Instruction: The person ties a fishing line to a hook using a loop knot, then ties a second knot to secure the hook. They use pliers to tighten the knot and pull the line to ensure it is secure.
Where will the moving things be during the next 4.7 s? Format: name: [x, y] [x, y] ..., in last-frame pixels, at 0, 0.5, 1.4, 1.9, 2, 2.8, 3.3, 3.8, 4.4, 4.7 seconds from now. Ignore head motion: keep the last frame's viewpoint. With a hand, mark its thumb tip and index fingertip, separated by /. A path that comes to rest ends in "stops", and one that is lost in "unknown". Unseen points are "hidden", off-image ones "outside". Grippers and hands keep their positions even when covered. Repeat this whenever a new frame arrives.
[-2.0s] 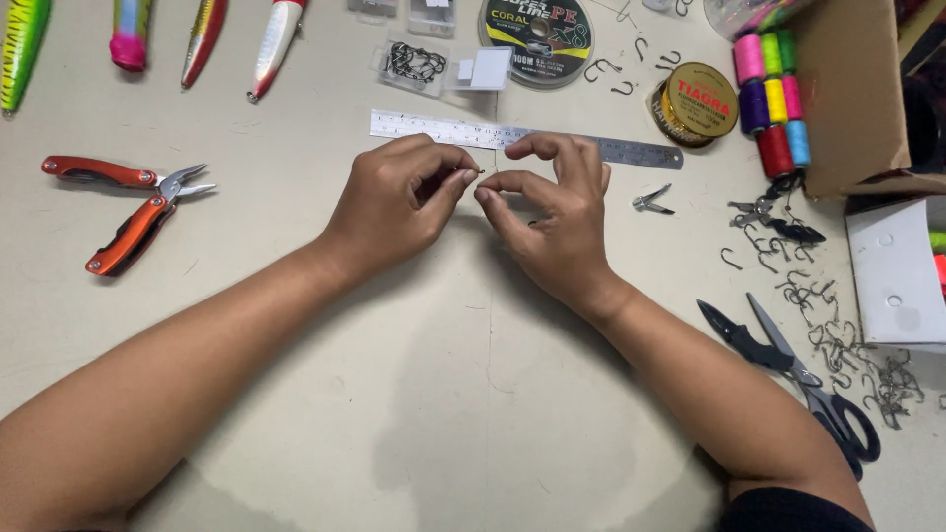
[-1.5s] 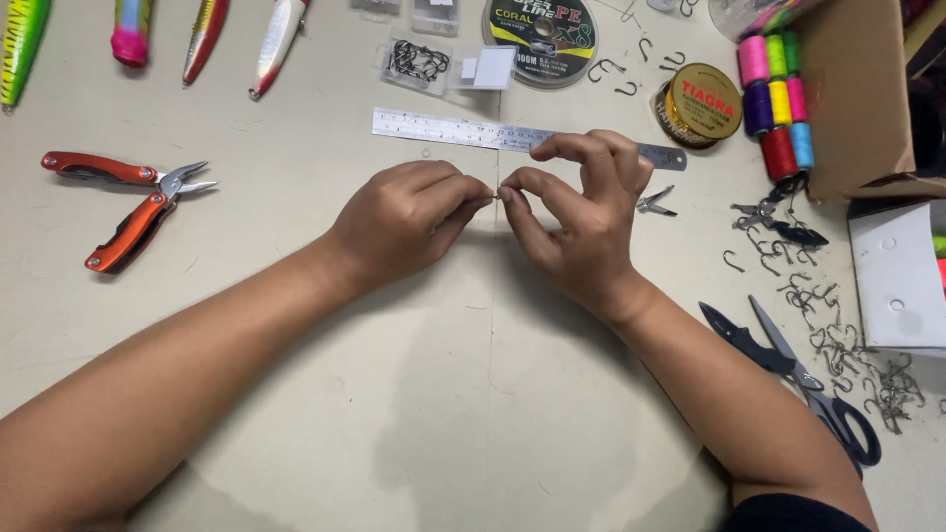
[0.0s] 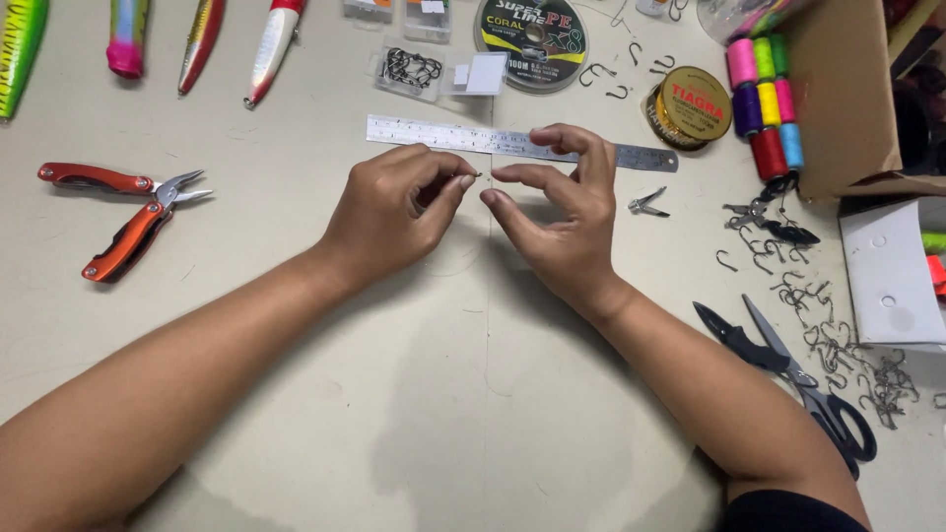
small dark fishing hook: [476, 176] [471, 177] [487, 198] [482, 189] [474, 176] [474, 179] [484, 194] [489, 200] [472, 169] [475, 174]
thin fishing line: [486, 176] [476, 181] [491, 195] [491, 183] [494, 173] [477, 183] [488, 192] [491, 197] [476, 175] [475, 180]
left hand: [462, 179]/[470, 172] [461, 180]/[470, 173] [469, 199]/[475, 197] [464, 190]/[474, 186] [460, 181]/[469, 174] [457, 179]/[465, 174] [465, 197]/[467, 195] [469, 203]/[474, 200] [458, 170]/[466, 164] [461, 173]/[469, 168]
right hand: [484, 192]/[495, 173] [473, 191]/[481, 183] [497, 183]/[501, 188] [504, 177]/[495, 175] [514, 173]/[507, 171] [477, 187]/[482, 193] [494, 179]/[500, 189] [486, 194]/[488, 192] [473, 187]/[481, 179] [476, 184]/[481, 188]

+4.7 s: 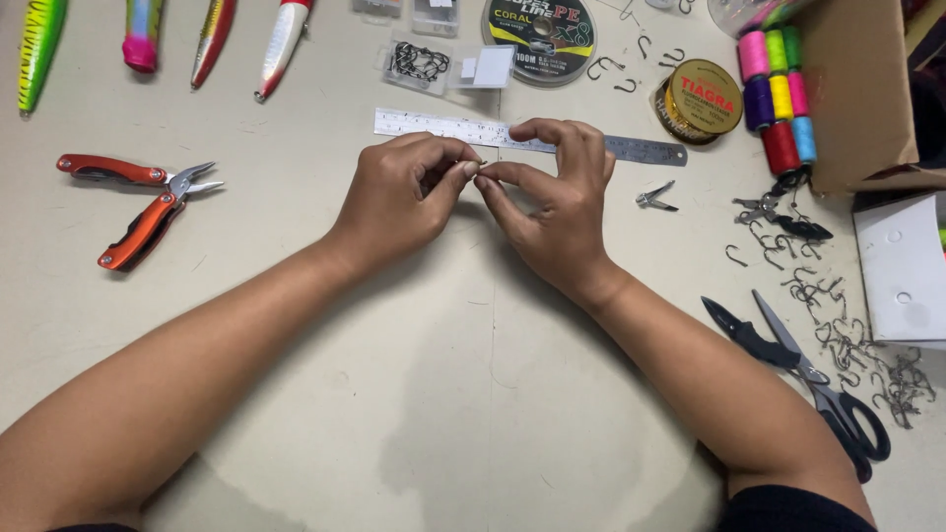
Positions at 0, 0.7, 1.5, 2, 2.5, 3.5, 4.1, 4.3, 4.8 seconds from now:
small dark fishing hook: [479, 166] [490, 179] stops
thin fishing line: [479, 171] [497, 170] [490, 182] [487, 191] [491, 189] [497, 185] stops
left hand: [465, 165]/[473, 159] [477, 184]/[483, 176] [475, 184]/[480, 175] [469, 191]/[476, 192] [475, 194]/[484, 188] [480, 189]/[500, 159] [478, 187]/[491, 164] [478, 191]/[491, 170] [477, 190]/[492, 174]
right hand: [480, 175]/[484, 179] [505, 170]/[498, 169] [493, 180]/[489, 178] [492, 182]/[486, 188] [493, 190]/[493, 184] [503, 188]/[501, 187] stops

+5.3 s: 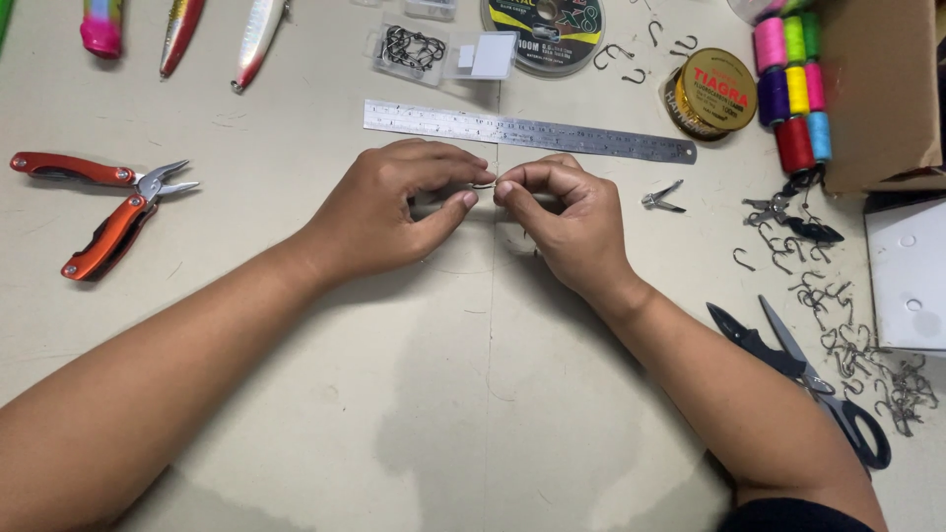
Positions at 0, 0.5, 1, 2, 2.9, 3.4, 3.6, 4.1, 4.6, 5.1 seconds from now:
small dark fishing hook: [480, 185] [481, 187] [481, 188] [600, 66] [574, 57] [571, 65] [564, 69] [528, 139] [529, 161] [502, 184]
thin fishing line: [495, 186] [496, 188] [496, 189] [600, 106] [574, 102] [571, 113] [562, 112] [544, 152] [535, 167] [523, 174]
left hand: [473, 197]/[485, 178] [469, 192]/[483, 171] [471, 197]/[488, 177] [605, 118]/[610, 154] [568, 113]/[546, 160] [565, 132]/[546, 172] [566, 136]/[542, 175] [527, 160]/[522, 109] [529, 159]/[507, 168] [490, 158]/[503, 181]
right hand: [501, 186]/[497, 185] [502, 185]/[499, 184] [501, 191]/[498, 189] [596, 103]/[581, 95] [572, 100]/[557, 87] [582, 111]/[567, 98] [579, 114]/[561, 103] [564, 153]/[555, 150] [536, 172]/[532, 168] [540, 172]/[528, 169]

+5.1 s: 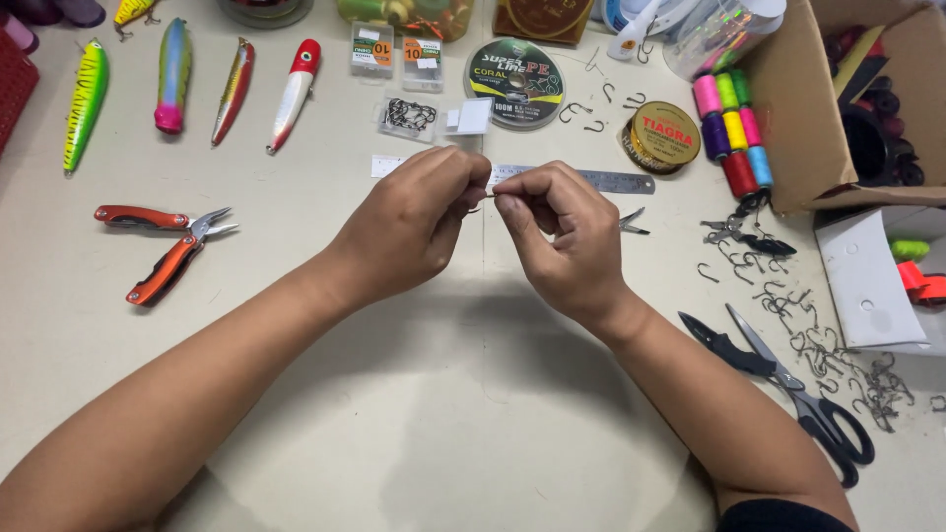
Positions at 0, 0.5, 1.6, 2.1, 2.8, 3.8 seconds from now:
orange-handled pliers: [183, 241] [183, 241] [183, 241] [176, 240] [441, 213] [433, 206]
small dark fishing hook: [479, 202] [476, 204] [444, 239] [451, 242] [490, 207] [480, 201]
thin fishing line: [494, 194] [497, 194] [455, 234] [356, 291] [500, 212] [491, 205]
left hand: [469, 185]/[479, 200] [470, 187]/[484, 195] [410, 223]/[407, 222] [201, 269]/[174, 219] [444, 231]/[444, 191] [440, 222]/[434, 189]
right hand: [505, 191]/[497, 190] [513, 187]/[502, 191] [466, 226]/[459, 226] [468, 236]/[464, 234] [502, 215]/[499, 213] [501, 210]/[497, 211]

